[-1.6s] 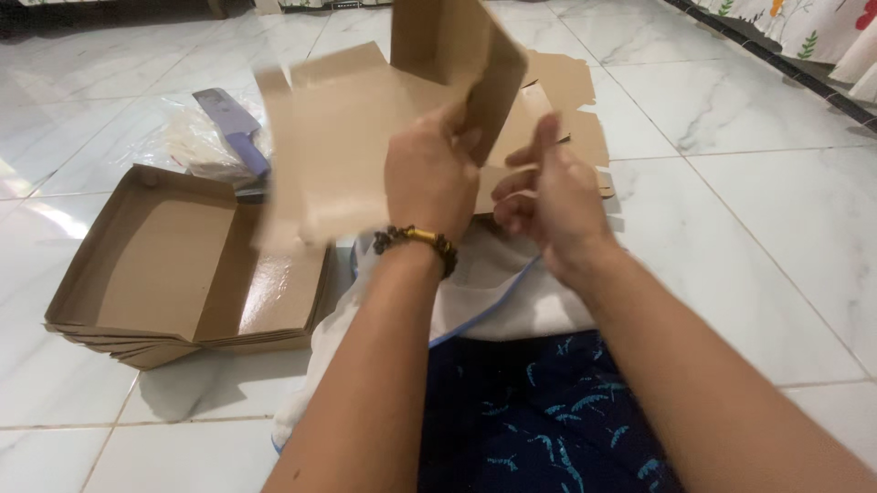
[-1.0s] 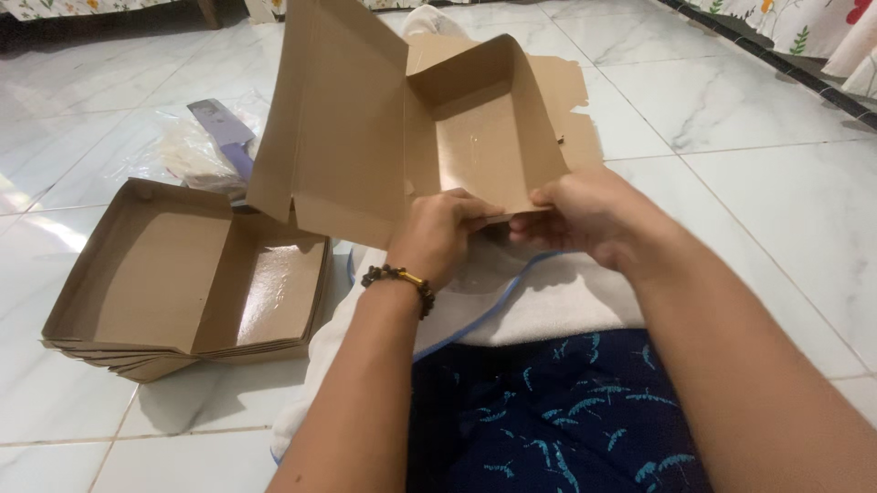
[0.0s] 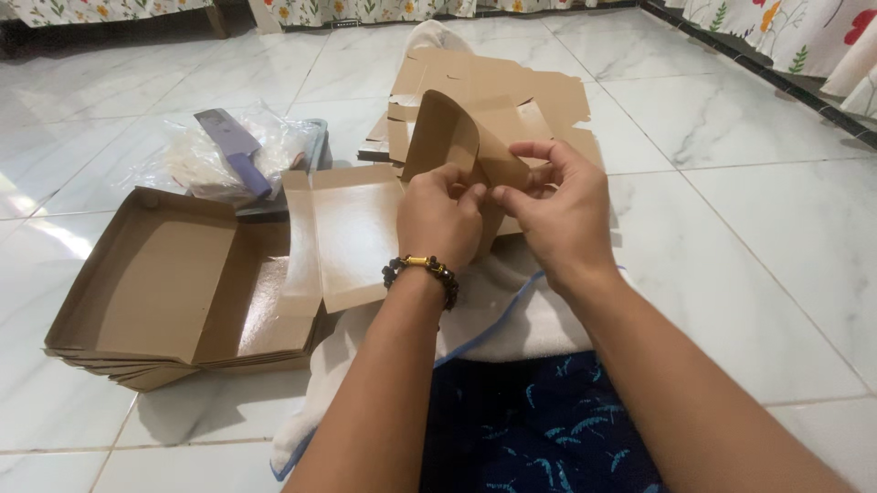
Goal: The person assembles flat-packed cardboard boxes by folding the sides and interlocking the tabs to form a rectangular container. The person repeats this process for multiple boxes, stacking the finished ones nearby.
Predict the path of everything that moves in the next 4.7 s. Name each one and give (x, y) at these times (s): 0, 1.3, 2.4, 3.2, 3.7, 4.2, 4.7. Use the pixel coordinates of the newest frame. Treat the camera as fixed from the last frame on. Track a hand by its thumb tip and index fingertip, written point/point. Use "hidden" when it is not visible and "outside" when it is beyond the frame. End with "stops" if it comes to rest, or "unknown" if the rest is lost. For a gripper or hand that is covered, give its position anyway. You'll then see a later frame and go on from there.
brown cardboard clamshell box: (411, 192) (399, 190) (475, 146) (472, 160) (472, 168) (503, 154) (464, 119)
left hand: (478, 185)/(472, 180) (466, 185)/(460, 188) (422, 164)/(361, 178) (469, 197)/(457, 192) (402, 205)/(399, 187) (476, 218)/(472, 209) (490, 218)/(482, 230)
right hand: (495, 194)/(509, 153) (507, 184)/(498, 158) (559, 167)/(562, 171) (502, 208)/(531, 192) (535, 202)/(532, 213) (498, 223)/(496, 212) (520, 187)/(524, 190)

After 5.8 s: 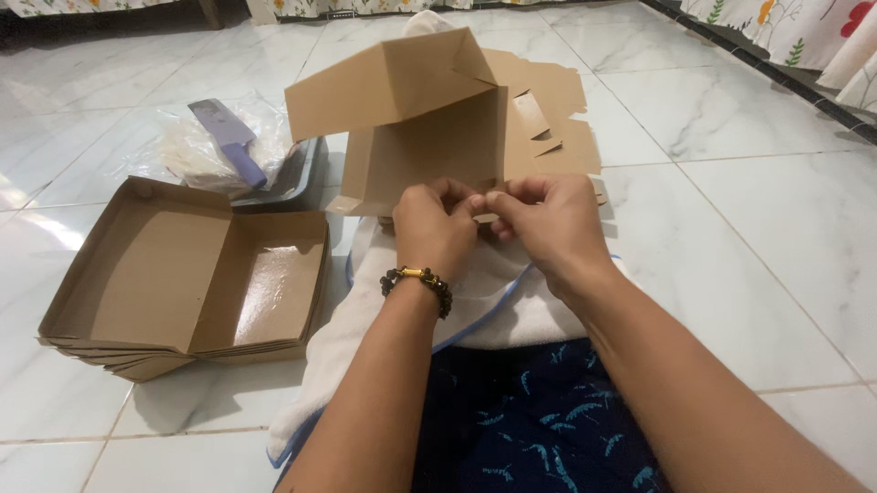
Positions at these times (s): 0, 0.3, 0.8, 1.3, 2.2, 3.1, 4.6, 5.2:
brown cardboard clamshell box: (408, 120) (414, 122) (383, 132) (335, 173) (399, 128) (421, 135) (449, 114) (533, 148)
left hand: (475, 198)/(471, 199) (473, 203)/(472, 205) (480, 200)/(473, 194) (466, 197)/(464, 200) (440, 178)/(438, 173) (474, 231)/(487, 201) (477, 180)/(414, 140) (404, 175)/(417, 135)
right hand: (489, 195)/(489, 204) (491, 206)/(493, 209) (488, 203)/(487, 199) (462, 194)/(464, 195) (487, 173)/(513, 143) (501, 209)/(496, 186) (481, 180)/(462, 193) (447, 180)/(454, 153)

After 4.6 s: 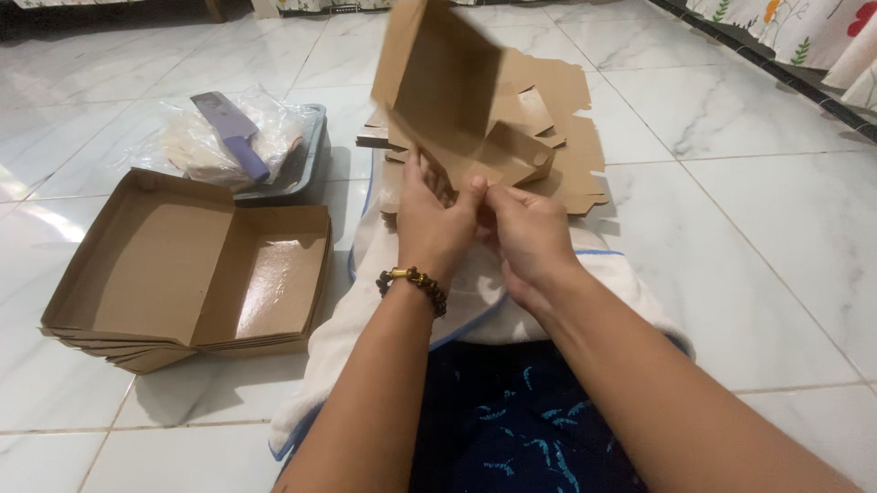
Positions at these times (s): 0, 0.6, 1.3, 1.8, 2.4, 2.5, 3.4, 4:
brown cardboard clamshell box: (452, 110) (536, 143) (580, 107) (440, 104) (466, 131) (472, 128) (472, 86) (440, 90)
left hand: (479, 176)/(417, 136) (406, 171)/(419, 130) (419, 110)/(385, 80) (435, 71)/(427, 62) (465, 137)/(442, 130) (463, 134)/(443, 129) (497, 99)/(494, 104) (478, 118)/(473, 118)
right hand: (484, 176)/(464, 189) (450, 176)/(456, 149) (521, 81)/(514, 63) (506, 98)/(490, 106) (513, 129)/(509, 124) (517, 125)/(510, 122) (521, 90)/(528, 97) (527, 110)/(518, 98)

